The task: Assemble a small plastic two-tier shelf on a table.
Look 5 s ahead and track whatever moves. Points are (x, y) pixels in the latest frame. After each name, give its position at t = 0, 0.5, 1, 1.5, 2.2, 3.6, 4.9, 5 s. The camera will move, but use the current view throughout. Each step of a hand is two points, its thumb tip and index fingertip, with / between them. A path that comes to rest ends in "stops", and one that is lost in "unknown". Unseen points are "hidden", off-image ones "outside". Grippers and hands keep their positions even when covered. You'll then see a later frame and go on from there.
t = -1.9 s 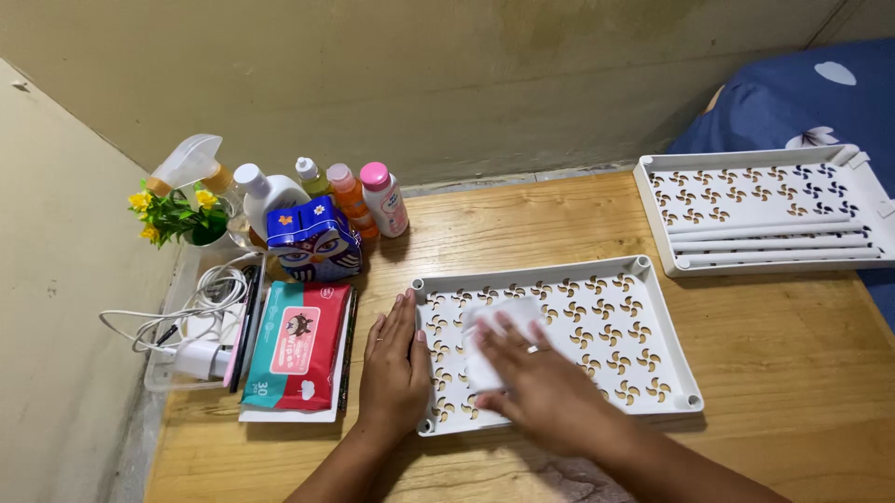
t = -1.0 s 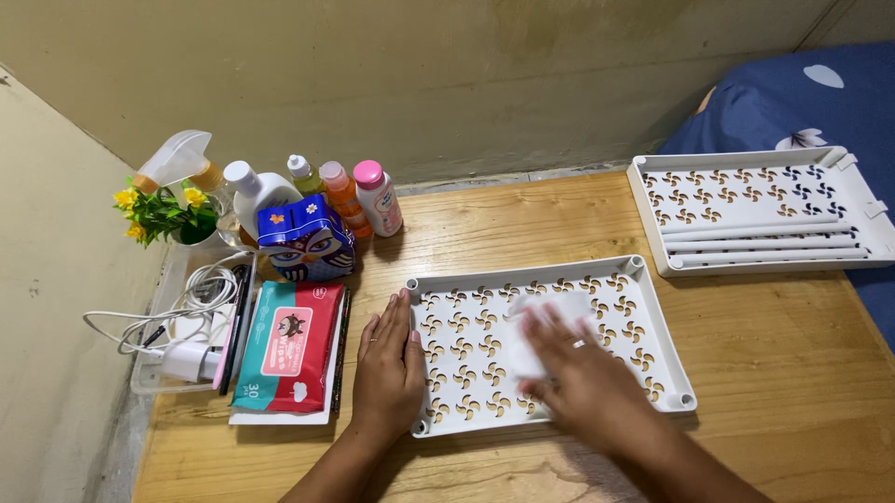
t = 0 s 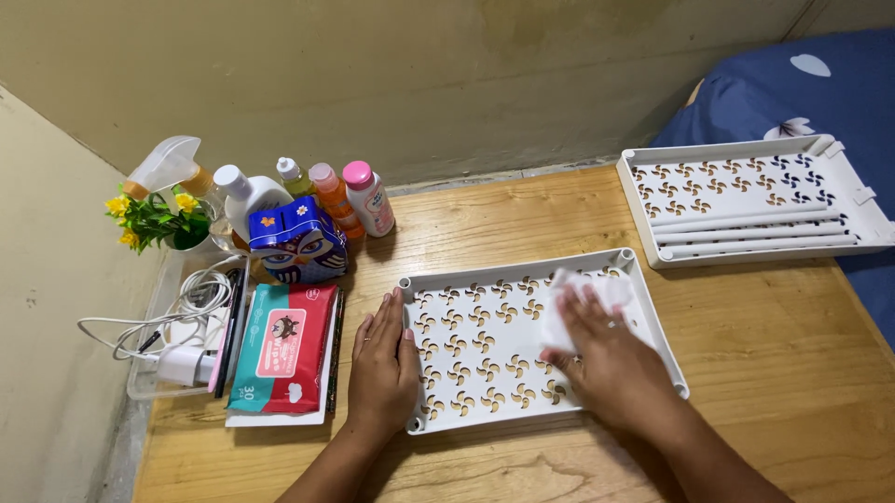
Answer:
white wipe cloth: (585, 307) (557, 319) (527, 358) (570, 305) (517, 322) (438, 318) (593, 311) (598, 306)
right hand: (543, 354)/(560, 289) (534, 367)/(529, 307) (507, 433)/(500, 349) (539, 348)/(550, 290) (496, 378)/(498, 316) (432, 364)/(415, 330) (606, 346)/(572, 303) (617, 338)/(586, 301)

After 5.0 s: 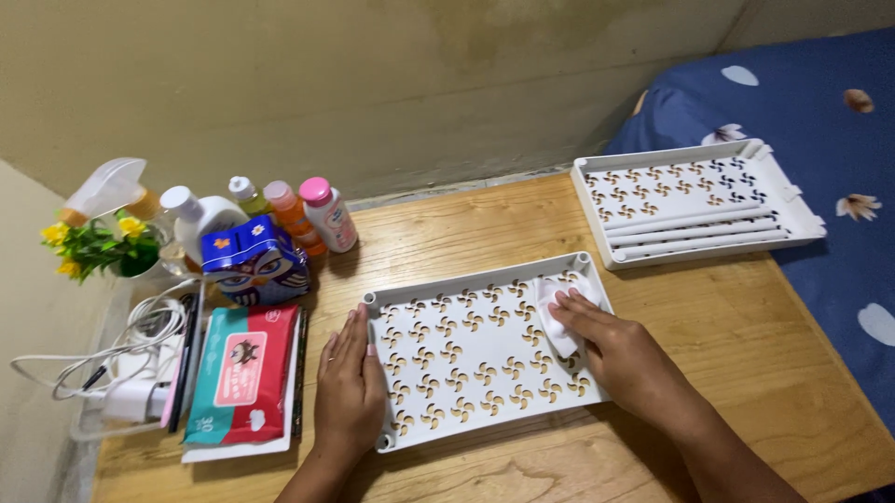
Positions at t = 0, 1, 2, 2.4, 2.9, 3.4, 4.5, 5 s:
white wipe cloth: (562, 310) (681, 308) stops
white plastic tube: (682, 217) (682, 217) (683, 213) (683, 210) (720, 170) (751, 140) (646, 175) (639, 179)
right hand: (583, 340)/(551, 305) (677, 318)/(670, 290) (655, 218)/(654, 206) (658, 214)/(656, 208) (710, 160)/(708, 148) (744, 144)/(737, 134) (644, 180)/(634, 174) (630, 185)/(620, 191)

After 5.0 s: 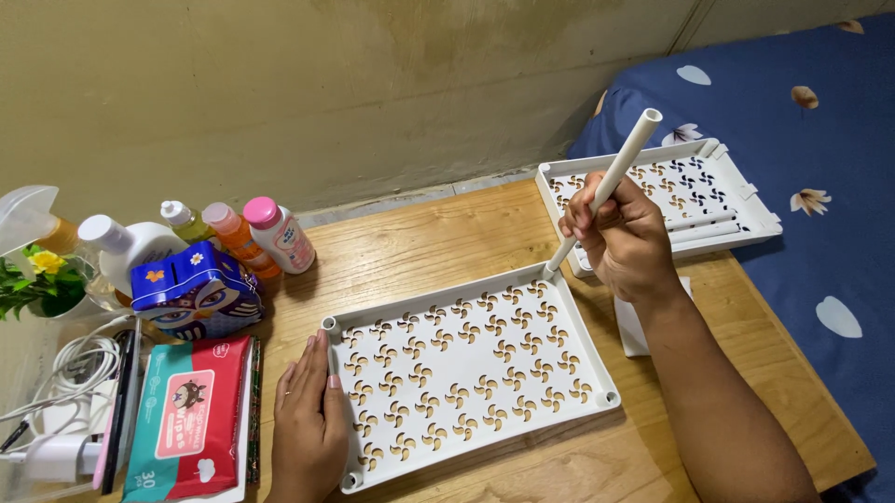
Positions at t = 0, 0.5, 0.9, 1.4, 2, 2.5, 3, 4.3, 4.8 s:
white plastic tube: (601, 193) (607, 192) (608, 197) (598, 212) stops
white plastic tube: (668, 225) (668, 225) (668, 225) (668, 225) (681, 230) (838, 170) (644, 316) (203, 321) (205, 313)
right hand: (592, 198)/(583, 205) (589, 204)/(591, 211) (608, 207)/(588, 209) (620, 226)/(613, 214) (623, 232)/(623, 221) (825, 147)/(825, 140) (762, 240)/(747, 238) (274, 270)/(250, 246) (269, 268)/(236, 268)

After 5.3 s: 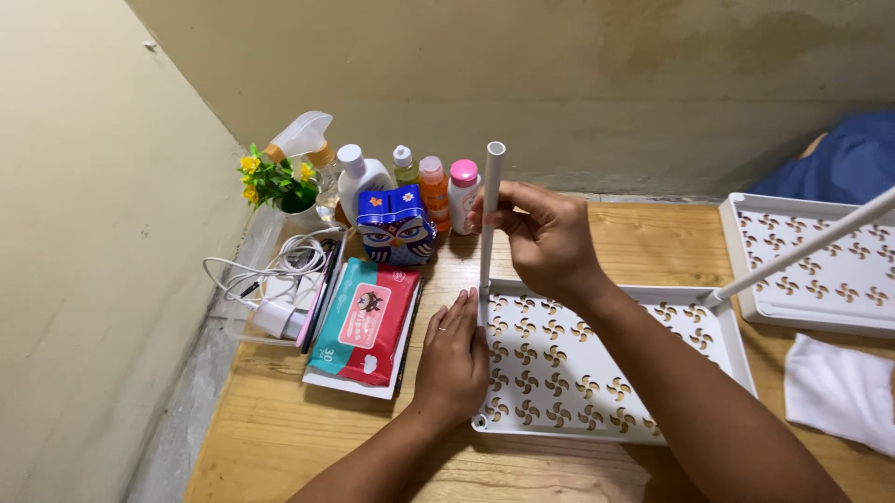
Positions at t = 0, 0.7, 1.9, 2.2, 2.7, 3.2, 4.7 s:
white perforated shelf tray: (610, 361) (610, 361) (610, 357) (611, 356) (610, 343) (621, 332) (621, 332)
white plastic tube: (489, 218) (553, 191) stops
white plastic tube: (870, 307) (870, 307) (852, 303) outside outside outside (893, 382)
left hand: (480, 332)/(472, 292) (479, 328)/(471, 292) (477, 321)/(470, 290) (478, 318)/(471, 287) (473, 313)/(468, 281) (475, 312)/(470, 278) (516, 394)/(471, 290)
right hand: (501, 213)/(476, 206) (644, 303)/(634, 289) (825, 304)/(822, 289) outside outside outside outside/(872, 414)

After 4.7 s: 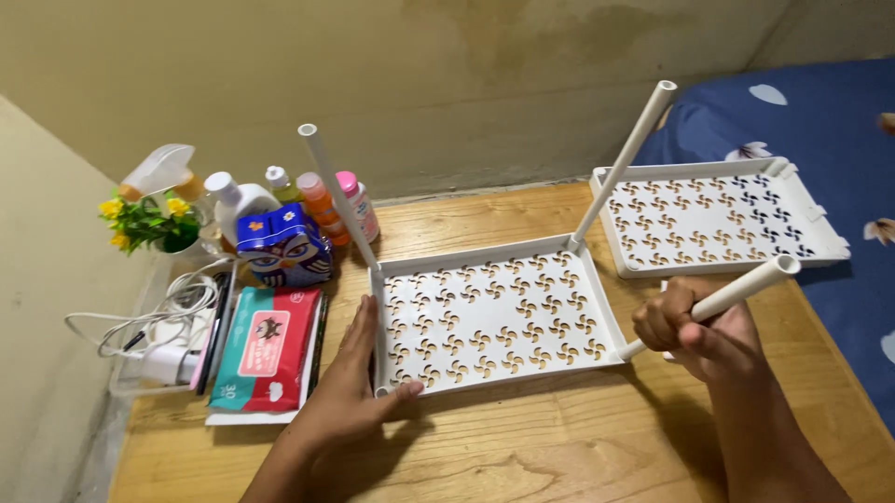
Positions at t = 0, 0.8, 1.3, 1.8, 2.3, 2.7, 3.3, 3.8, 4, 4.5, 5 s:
white perforated shelf tray with side clips: (715, 217) (715, 217) (715, 217) (717, 229) (714, 232) (706, 233) stops
white plastic tube: (710, 265) (710, 265) (710, 265) (720, 277) (719, 281) (730, 268) (781, 250) (815, 336) (783, 362) (549, 384) (411, 341)
left hand: (420, 387)/(366, 296) (422, 388)/(378, 301) (422, 387)/(377, 300) (421, 389)/(379, 298) (420, 388)/(376, 301) (420, 388)/(377, 298) (419, 375)/(378, 301) (405, 356)/(382, 309) (427, 370)/(414, 325) (486, 427)/(484, 367) (420, 388)/(428, 346)
right hand: (699, 332)/(694, 337) (675, 261)/(671, 258) (657, 260)/(670, 263) (643, 289)/(662, 284) (667, 301)/(668, 283) (676, 290)/(666, 273) (788, 235)/(809, 229) outside outside/(854, 341) (580, 382)/(568, 344) (479, 374)/(479, 334)

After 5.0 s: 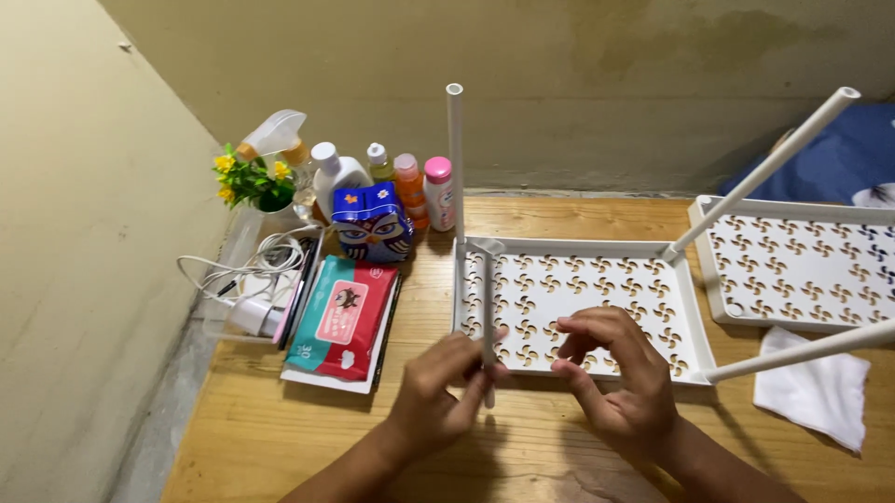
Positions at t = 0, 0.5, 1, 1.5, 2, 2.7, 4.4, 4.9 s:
white perforated shelf tray with side clips: (814, 268) (814, 268) (814, 268) (814, 268) (814, 268) (814, 268) (890, 221) hidden
white plastic tube: (488, 324) (385, 290) (392, 299) (441, 321) (440, 315) (428, 308) (428, 317) (428, 317)
left hand: (490, 372)/(504, 332) (424, 327)/(433, 318) (429, 331)/(437, 329) (427, 353)/(461, 343) (430, 351)/(464, 339) (378, 311)/(427, 292) (409, 313)/(434, 282) (386, 320)/(404, 256)
right hand: (558, 368)/(563, 328) (561, 375)/(559, 338) (546, 389)/(540, 350) (542, 392)/(538, 360) (544, 390)/(540, 362) outside outside unknown

